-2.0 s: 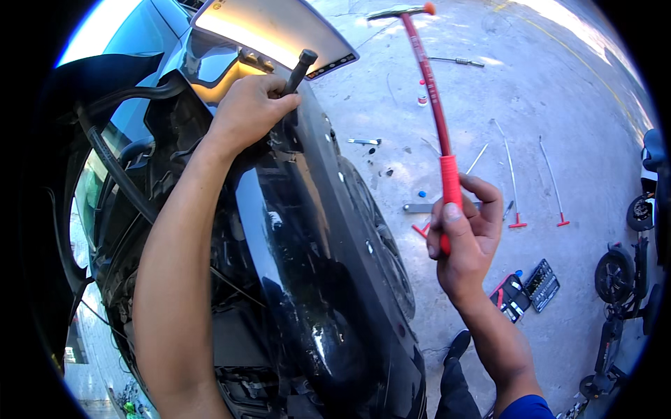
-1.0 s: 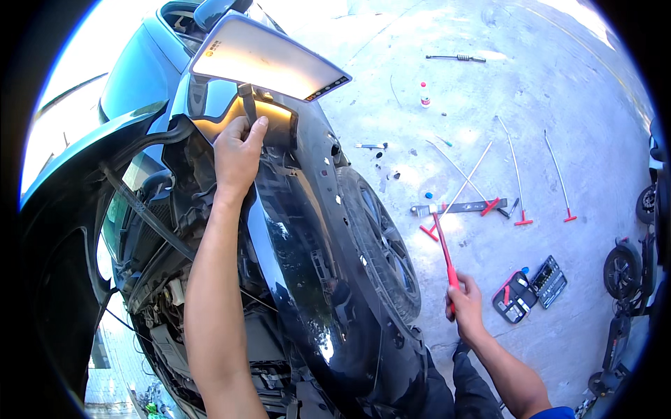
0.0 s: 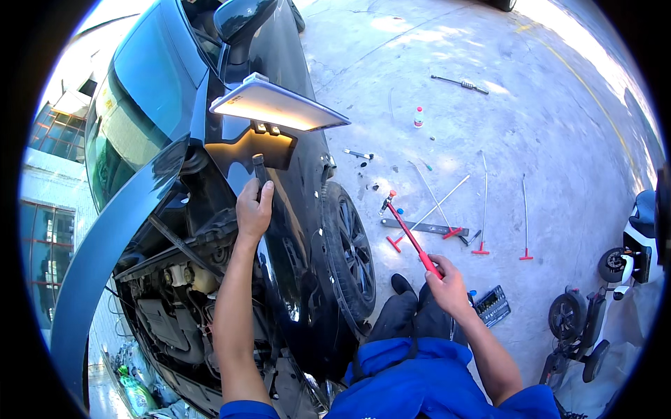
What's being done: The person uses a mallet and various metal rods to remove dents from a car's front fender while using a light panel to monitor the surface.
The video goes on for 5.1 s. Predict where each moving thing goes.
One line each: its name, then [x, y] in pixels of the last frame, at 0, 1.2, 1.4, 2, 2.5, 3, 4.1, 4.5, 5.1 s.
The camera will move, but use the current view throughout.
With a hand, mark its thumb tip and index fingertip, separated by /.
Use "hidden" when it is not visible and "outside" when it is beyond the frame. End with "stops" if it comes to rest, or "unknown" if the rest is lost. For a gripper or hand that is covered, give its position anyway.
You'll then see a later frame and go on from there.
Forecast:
red-handled mallet: [411, 237] [449, 250] [467, 257] [455, 258] [449, 228] [411, 192] [422, 203] stops
black tap-down punch: [259, 172] [446, 246] [463, 260] [457, 274] [445, 237] hidden [421, 211] stops
LED light panel: [278, 107] [278, 107] [278, 107] [278, 107] [278, 107] [278, 107] [291, 112] [304, 132] [357, 124]
left hand: [270, 183]/[263, 195] [283, 204]/[263, 175] [303, 238]/[278, 206] [321, 314]/[306, 283] [268, 232]/[234, 212] [274, 225]/[223, 213] [264, 245]/[228, 225] [267, 241]/[227, 224] unknown
right hand: [430, 274]/[431, 259] [440, 234]/[443, 242] [459, 249]/[463, 256] [450, 265]/[451, 270] [439, 232]/[446, 237] [416, 200]/[416, 202] [309, 120]/[314, 90] [329, 141]/[332, 127] [368, 134]/[370, 136]

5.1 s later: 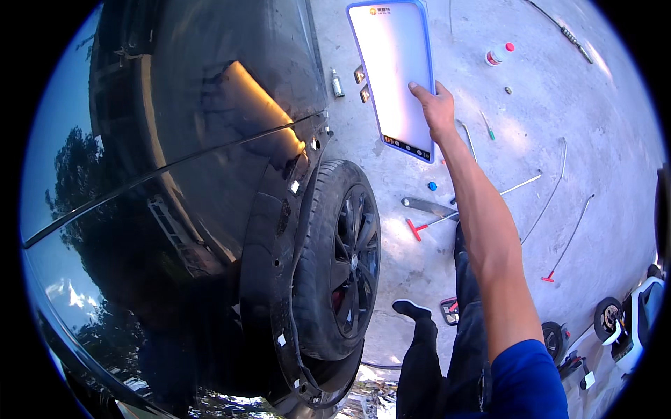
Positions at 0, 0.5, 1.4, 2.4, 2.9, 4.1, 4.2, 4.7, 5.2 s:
LED light panel: [396, 79] [352, 79] [355, 77] [349, 75] stops
right hand: [414, 85]/[415, 85] [366, 77]/[370, 74] [374, 74]/[384, 68] [427, 331]/[433, 324] [424, 344]/[429, 337] [448, 261]/[450, 257] [456, 242]/[458, 238] [464, 219]/[467, 208] [455, 225]/[460, 213]

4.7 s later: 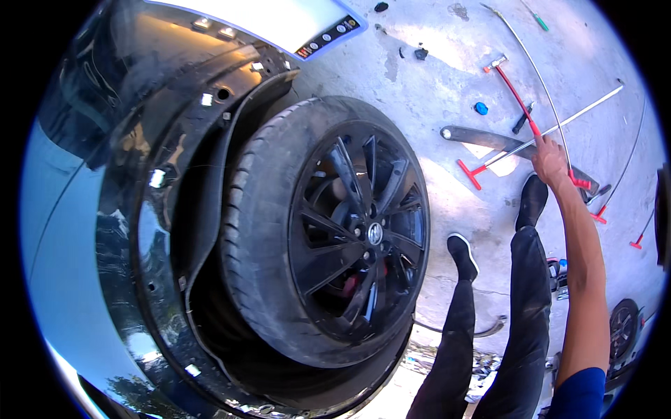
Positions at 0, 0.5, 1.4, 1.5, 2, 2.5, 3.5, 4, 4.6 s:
red-handled mallet: [520, 103] [522, 114] [460, 292] [428, 358] [212, 383] [254, 369] [191, 275] [207, 281] [508, 187]
right hand: [537, 159]/[538, 143] [526, 168]/[530, 149] [469, 317]/[473, 301] [443, 361]/[452, 342] [274, 393]/[281, 366] [274, 377]/[284, 347] [242, 321]/[252, 291] [270, 322]/[279, 299] [477, 201]/[478, 204]

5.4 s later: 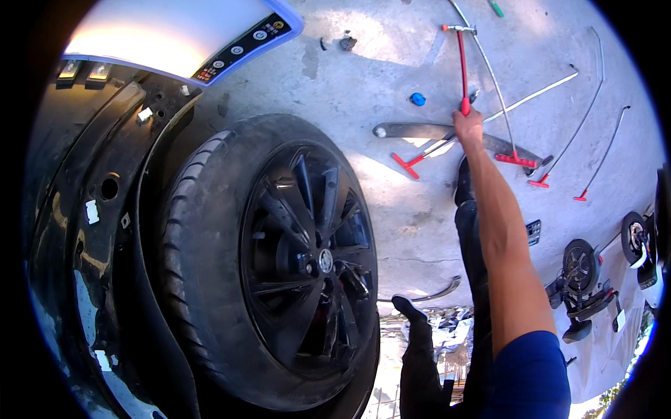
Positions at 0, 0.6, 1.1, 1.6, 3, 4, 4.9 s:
red-handled mallet: [463, 73] [449, 291] hidden [413, 389] outside outside outside
black tap-down punch: [471, 102] [343, 372] hidden hidden hidden hidden hidden
right hand: [452, 109]/[458, 111] [369, 359]/[352, 318] unknown

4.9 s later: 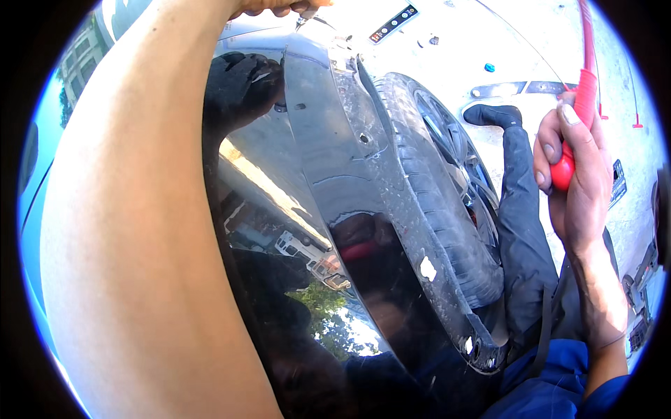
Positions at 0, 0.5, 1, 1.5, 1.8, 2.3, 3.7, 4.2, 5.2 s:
red-handled mallet: [587, 71] [508, 81] [585, 68] [509, 78] [522, 83] [584, 67] [543, 102] [602, 101] [595, 103]
black tap-down punch: [306, 13] [305, 20] [305, 13] [305, 19] [308, 22] [302, 13] [333, 36] [346, 19] [345, 23]
left hand: outside/[314, 9] [327, 8]/[307, 16] [325, 3]/[313, 8] [324, 11]/[301, 18] [324, 15]/[303, 18] [330, 1]/[306, 7] [339, 47]/[352, 41] [363, 14]/[358, 12] [358, 26]/[358, 25]
right hand: [564, 111]/[550, 107] [512, 150]/[506, 142] [560, 109]/[547, 104] [510, 152]/[504, 144] [516, 150]/[510, 146] [553, 111]/[542, 107] [529, 163]/[526, 157] [577, 144]/[568, 137] [568, 140]/[558, 132]

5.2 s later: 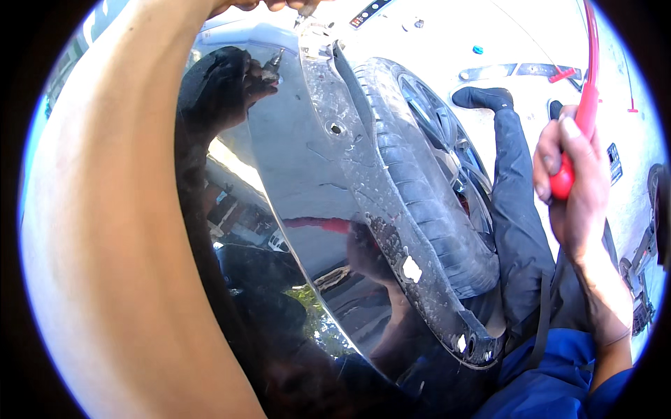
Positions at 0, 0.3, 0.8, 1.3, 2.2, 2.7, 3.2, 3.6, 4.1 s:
red-handled mallet: [591, 82] [590, 80] [527, 79] [557, 79] [578, 48] [532, 58] [572, 56] [493, 60] [567, 45]
black tap-down punch: [307, 9] [307, 12] [301, 20] [299, 21] [283, 18] [287, 10] [286, 19] [283, 17] [287, 8]
left hand: [321, 11]/[322, 11] [319, 18]/[327, 12] [311, 21]/[315, 13] [300, 25]/[310, 20] [291, 18]/[295, 10] [303, 18]/[308, 6] [299, 15]/[290, 12] [293, 15]/[301, 10] [307, 3]/outside
right hand: [563, 121]/[551, 112] [557, 125]/[548, 117] [524, 148]/[519, 137] [532, 131]/[525, 126] [535, 101]/[529, 98] [524, 116]/[518, 118] [543, 99]/[536, 106] [510, 124]/[505, 113] [539, 84]/[528, 83]

